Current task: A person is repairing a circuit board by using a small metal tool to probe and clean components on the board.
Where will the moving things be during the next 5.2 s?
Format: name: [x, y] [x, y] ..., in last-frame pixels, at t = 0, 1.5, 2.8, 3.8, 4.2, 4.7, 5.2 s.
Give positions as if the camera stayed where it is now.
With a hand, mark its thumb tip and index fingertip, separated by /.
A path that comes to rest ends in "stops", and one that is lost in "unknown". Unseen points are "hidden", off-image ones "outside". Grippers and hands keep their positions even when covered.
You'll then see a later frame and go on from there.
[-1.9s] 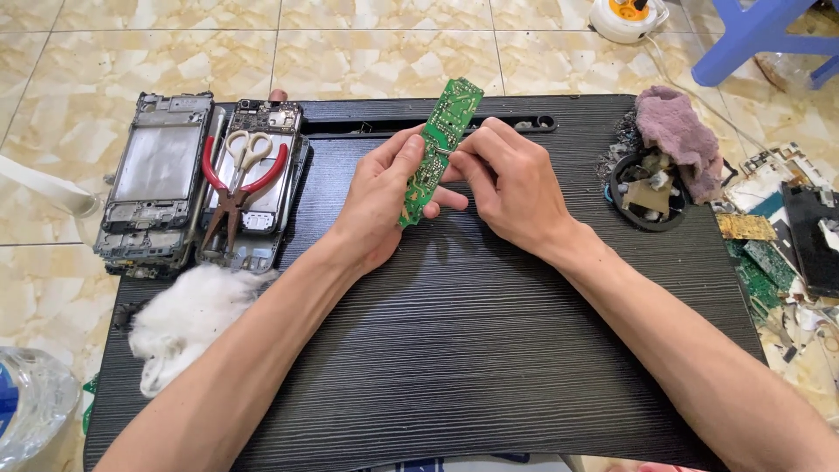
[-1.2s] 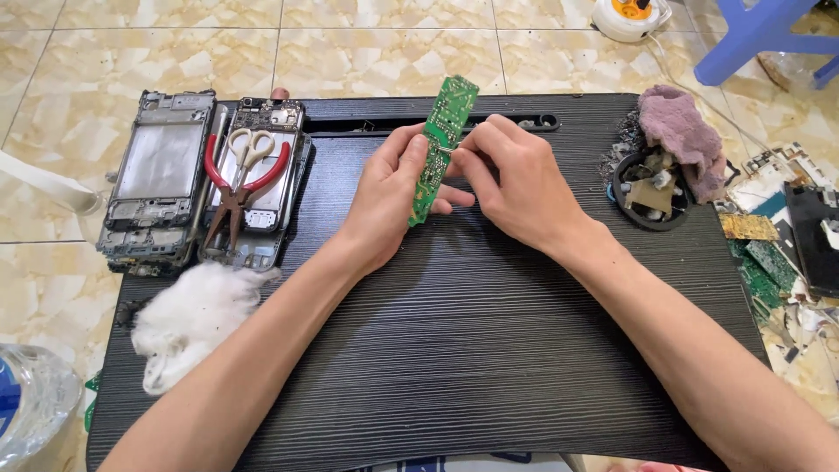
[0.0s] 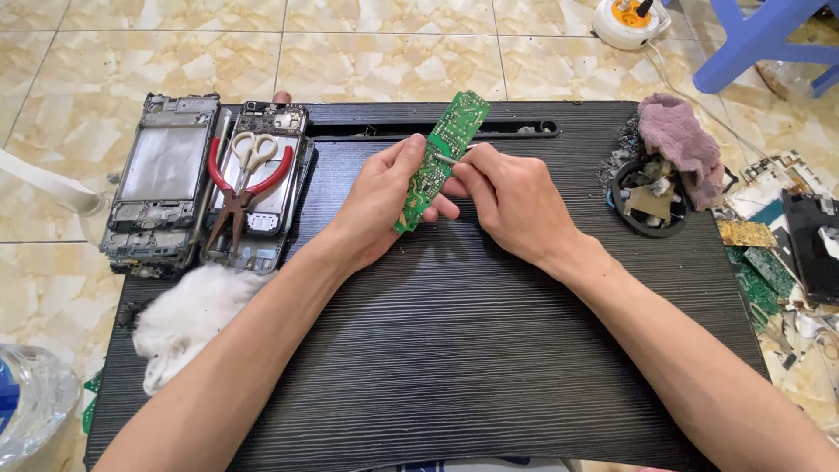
green and tan circuit board: [440, 160] [439, 155] [433, 143] [438, 139] [438, 139] [437, 129] [441, 125]
left hand: [414, 135]/[445, 147] [411, 133]/[444, 144] [428, 160]/[443, 131] [430, 162]/[449, 143] [433, 161]/[450, 142] [437, 151]/[435, 131] [439, 151]/[438, 132]
right hand: [464, 164]/[466, 184] [464, 161]/[461, 177] [458, 155]/[458, 163] [458, 158]/[468, 177] [459, 159]/[468, 178] [466, 149]/[468, 169] [467, 147]/[459, 153]

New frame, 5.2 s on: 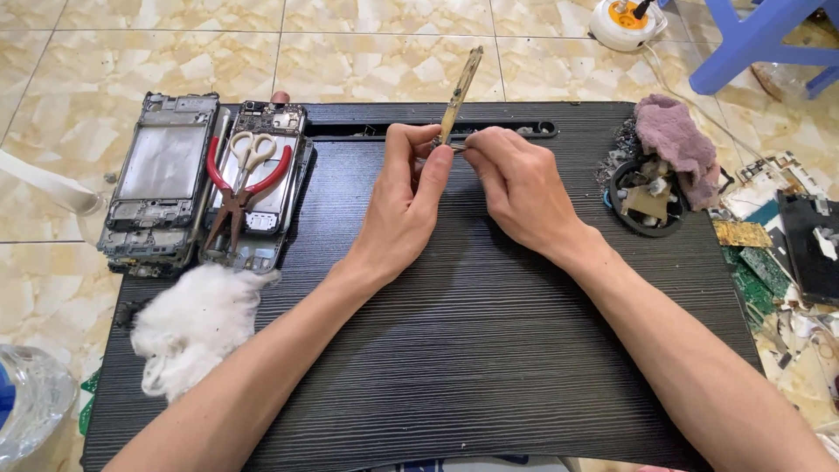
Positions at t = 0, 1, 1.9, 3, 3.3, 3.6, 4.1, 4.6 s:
green and tan circuit board: [447, 126] [444, 121] [444, 114] [447, 123] [442, 132] [433, 138] stops
left hand: [445, 151]/[444, 132] [462, 162]/[431, 126] [452, 153]/[430, 118] [441, 141]/[440, 128] [437, 145]/[438, 129] [426, 147]/[430, 135] [436, 165]/[412, 104] [427, 149]/[413, 121]

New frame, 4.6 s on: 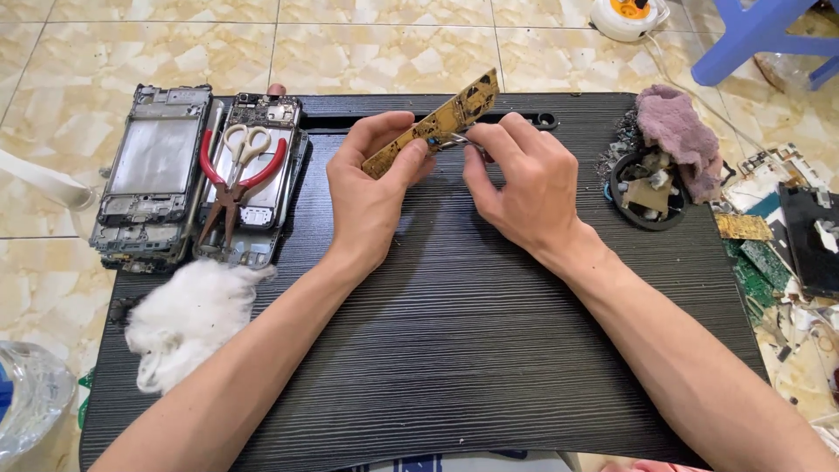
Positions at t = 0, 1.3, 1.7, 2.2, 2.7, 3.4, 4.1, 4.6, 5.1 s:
left hand: [424, 143]/[410, 114] [428, 150]/[425, 128] [427, 150]/[424, 128] [426, 145]/[423, 126] [422, 141]/[417, 122] [422, 139]/[418, 120] [425, 146]/[418, 125] [422, 143]/[416, 123] [420, 139]/[416, 116]
right hand: [471, 141]/[468, 136] [476, 149]/[480, 158] [478, 153]/[472, 155] [477, 151]/[474, 155] [478, 145]/[476, 152] [479, 140]/[476, 148] [472, 150]/[472, 157] [472, 146]/[470, 152] [476, 138]/[478, 145]

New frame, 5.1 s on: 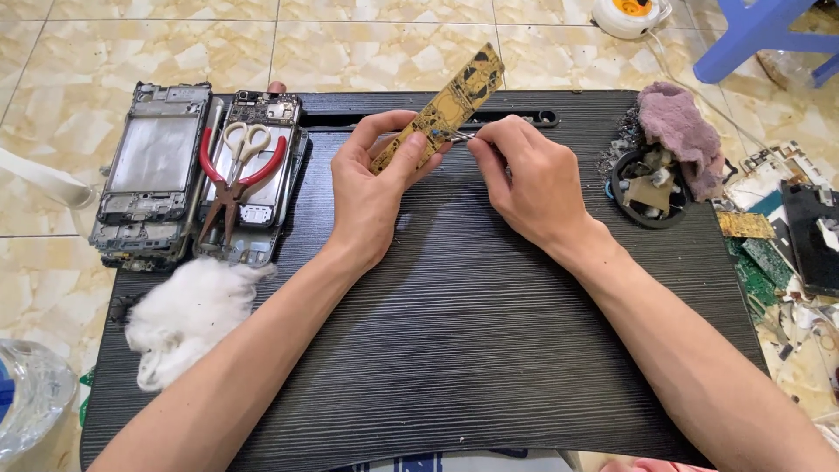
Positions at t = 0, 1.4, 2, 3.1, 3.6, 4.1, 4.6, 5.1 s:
green and tan circuit board: [435, 118] [457, 127] [455, 125] [436, 133] [447, 140] [450, 149] stops
small metal tweezers: [465, 135] [470, 135] [466, 135] [465, 137] [463, 145] [460, 150] stops
left hand: [419, 137]/[415, 114] [448, 168]/[446, 149] [448, 160]/[441, 145] [441, 155]/[429, 129] [444, 168]/[436, 143] [446, 172]/[441, 147] [442, 169]/[437, 143] [444, 172]/[438, 150]
right hand: [475, 135]/[477, 143] [476, 136]/[474, 141] [476, 136]/[475, 145] [468, 141]/[475, 141] [466, 148]/[471, 147] [464, 146]/[470, 156] [464, 146]/[473, 156] [461, 152]/[468, 159]

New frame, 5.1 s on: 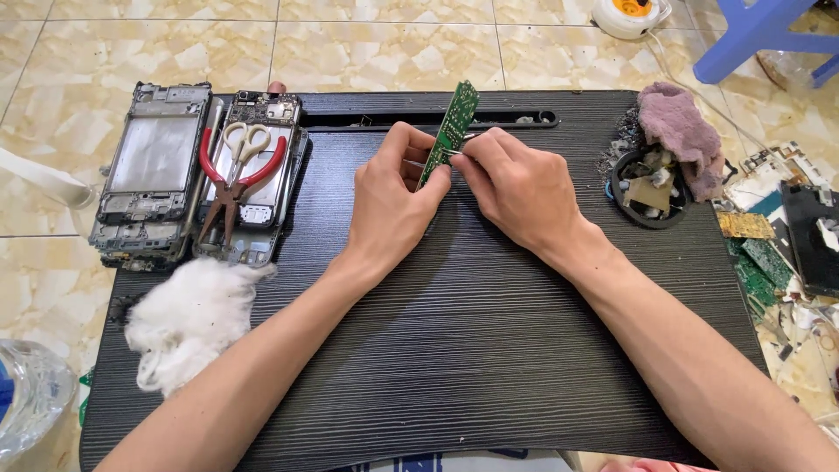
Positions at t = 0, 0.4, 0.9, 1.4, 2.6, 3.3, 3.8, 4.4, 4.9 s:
left hand: [445, 172]/[439, 150] [445, 172]/[441, 152] [447, 172]/[444, 149] [453, 171]/[446, 145] [444, 157]/[444, 137] [441, 157]/[453, 133] [433, 146]/[451, 134] [437, 144]/[454, 131] [443, 148]/[458, 129]

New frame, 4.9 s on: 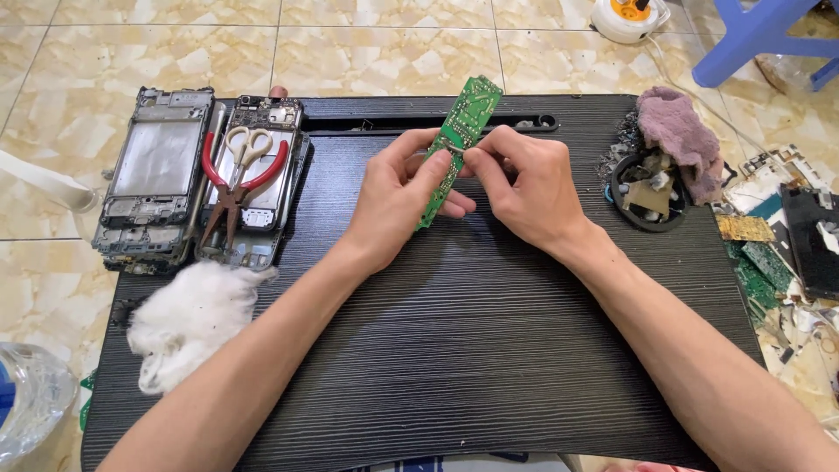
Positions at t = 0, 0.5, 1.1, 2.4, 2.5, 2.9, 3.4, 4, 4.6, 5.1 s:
green and tan circuit board: [454, 149] [454, 146] [461, 159] [439, 138] [438, 137] [426, 140] [424, 143] [423, 134] stops
left hand: [442, 152]/[457, 133] [449, 163]/[461, 139] [454, 168]/[468, 147] [456, 165]/[442, 125] [457, 168]/[439, 128] [461, 168]/[430, 132] [447, 164]/[406, 115] [425, 151]/[414, 118] stops
right hand: [469, 147]/[474, 168] [468, 156]/[468, 172] [473, 156]/[480, 183] [476, 142]/[481, 163] [477, 141]/[484, 161] [464, 147]/[476, 161] stops

